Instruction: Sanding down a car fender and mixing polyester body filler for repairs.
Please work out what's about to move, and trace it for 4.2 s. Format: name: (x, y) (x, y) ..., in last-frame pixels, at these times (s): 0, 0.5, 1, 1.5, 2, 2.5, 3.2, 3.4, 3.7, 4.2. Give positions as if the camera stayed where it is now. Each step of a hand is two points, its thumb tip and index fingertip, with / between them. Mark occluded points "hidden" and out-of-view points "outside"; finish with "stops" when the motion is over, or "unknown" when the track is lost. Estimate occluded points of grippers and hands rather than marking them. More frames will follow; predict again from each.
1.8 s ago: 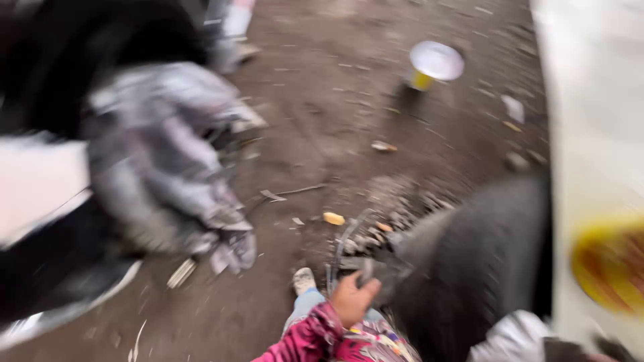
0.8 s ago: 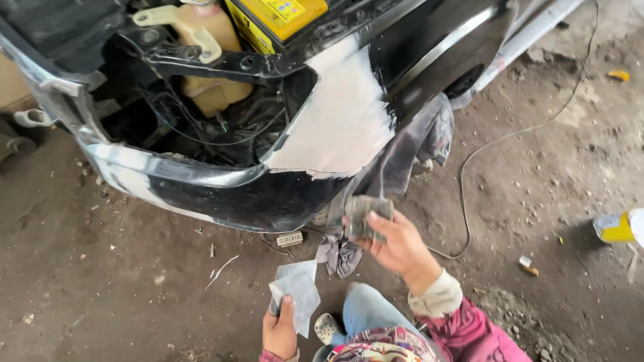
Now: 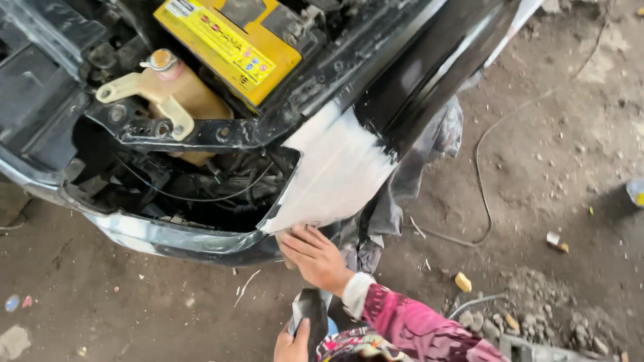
small tan sandpaper piece: (287, 251) (296, 248) (330, 225) (345, 226) (350, 225) (355, 215) (351, 188) (351, 181) (376, 180) (394, 171)
flat metal filler spreader: (310, 312) (302, 312) (296, 314) (290, 323) (290, 313) (289, 312) (281, 317) (286, 310) stops
left hand: (304, 327)/(303, 318) (296, 317)/(290, 317) (288, 315)/(282, 311) (286, 321)/(280, 311) (283, 314)/(278, 306) (282, 316)/(281, 307) (272, 324)/(267, 317) (275, 322)/(270, 321) (276, 319)/(272, 316) (279, 316)/(277, 310)
right hand: (304, 249)/(292, 237) (301, 255)/(295, 241) (331, 237)/(340, 219) (334, 235)/(347, 216) (347, 232)/(362, 215) (350, 217)/(371, 202) (388, 199)/(404, 182) (336, 207)/(352, 188) (363, 193)/(379, 174) (381, 185)/(397, 166)

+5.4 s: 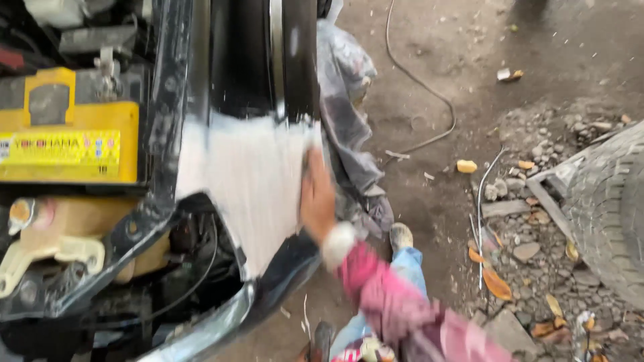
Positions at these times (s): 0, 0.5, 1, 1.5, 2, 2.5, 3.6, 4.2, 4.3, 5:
small tan sandpaper piece: hidden (311, 180) (325, 173) (319, 181) (312, 190) (305, 199) (292, 116) (306, 229) (305, 228) (299, 224)
flat metal filler spreader: hidden hidden hidden hidden (327, 342) (322, 345) (323, 333) (322, 328) (318, 327) (317, 323)
right hand: (308, 175)/(311, 151) (311, 191)/(314, 170) (320, 177)/(320, 160) (327, 197)/(325, 179) (321, 225)/(321, 205) (295, 208)/(302, 185) (300, 147)/(300, 122) (314, 234)/(313, 214) (326, 224)/(325, 205) (323, 183)/(325, 161)

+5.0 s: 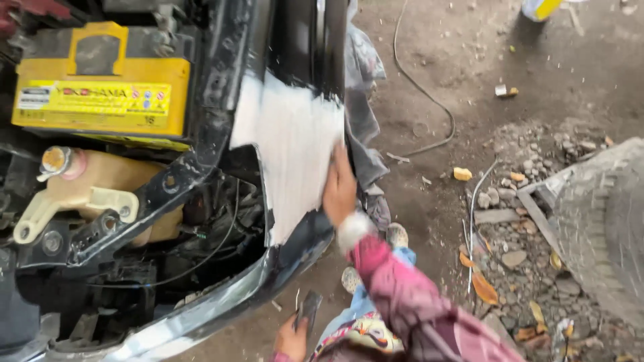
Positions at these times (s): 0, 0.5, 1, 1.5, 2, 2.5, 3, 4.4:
small tan sandpaper piece: (305, 199) (301, 194) (283, 224) (262, 243) (241, 267) (250, 236) (259, 202) (197, 155)
right hand: (332, 161)/(335, 140) (298, 204)/(299, 180) (279, 237)/(272, 219) (275, 246)/(262, 230) (263, 265)/(242, 261) (277, 223)/(260, 224) (268, 214)/(263, 193) (233, 175)/(211, 157)

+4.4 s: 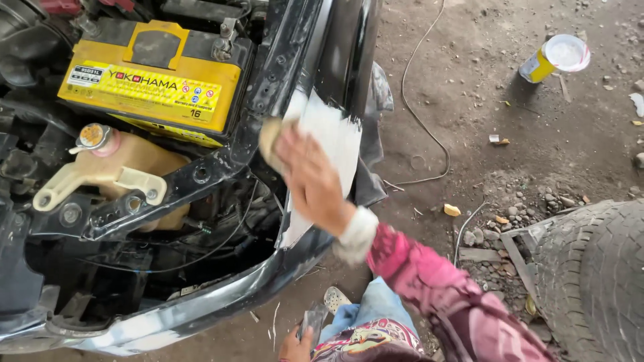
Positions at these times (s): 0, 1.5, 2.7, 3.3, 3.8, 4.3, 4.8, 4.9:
small tan sandpaper piece: (272, 141) (321, 222) (193, 69) stops
flat metal filler spreader: (313, 324) (313, 310) (315, 323) (312, 328) (314, 340) (310, 333) (313, 344) (311, 331)
left hand: (310, 329)/(305, 322) (310, 324)/(302, 316) (314, 329)/(308, 322) (310, 338)/(304, 329) (311, 341)/(305, 330) (308, 341)/(302, 337) stops
right hand: (297, 165)/(283, 145) (334, 233)/(329, 218) (321, 91)/(344, 56) (299, 101)/(320, 60) (304, 151)/(332, 111) (330, 87)/(353, 53) (349, 92)/(366, 65) (343, 101)/(361, 70)

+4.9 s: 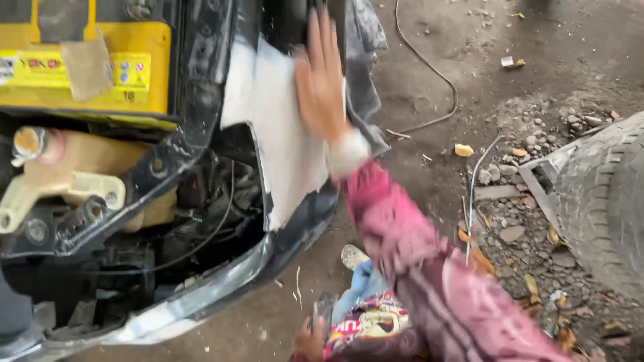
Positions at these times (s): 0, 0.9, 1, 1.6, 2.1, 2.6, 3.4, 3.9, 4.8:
flat metal filler spreader: (322, 312) (328, 318) (329, 316) (328, 311) (328, 322) (318, 316) (322, 311) (318, 327) (352, 324)
left hand: (321, 322)/(313, 316) (326, 324)/(320, 320) (328, 324)/(321, 317) (327, 322)/(321, 321) (326, 322)/(320, 317) (322, 315)/(317, 307) (319, 318)/(313, 310) (314, 330)/(310, 325) (317, 312)/(331, 322)
right hand: (305, 83)/(321, 40) (342, 188)/(344, 178) (335, 139)/(339, 126) (344, 178)/(344, 160) (331, 205)/(349, 180) (256, 322)/(232, 299) (276, 107)/(299, 59) (329, 104)/(341, 77) (354, 352)/(367, 288)

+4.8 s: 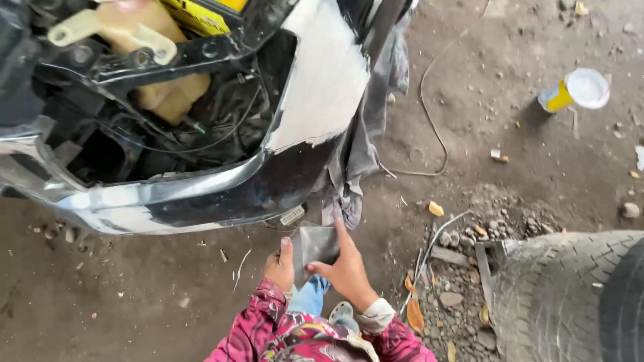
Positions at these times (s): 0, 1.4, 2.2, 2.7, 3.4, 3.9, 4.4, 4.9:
flat metal filler spreader: (314, 251) (258, 348) outside outside outside outside (596, 262) outside
flat metal filler spreader: (316, 255) (258, 359) outside outside outside outside outside outside
left hand: (286, 236)/(290, 256) (245, 330)/(264, 300) outside/(248, 353) outside outside outside (577, 249)/(584, 226) outside/(625, 271)
right hand: (312, 262)/(343, 216) outside/(259, 360) outside outside outside outside outside outside

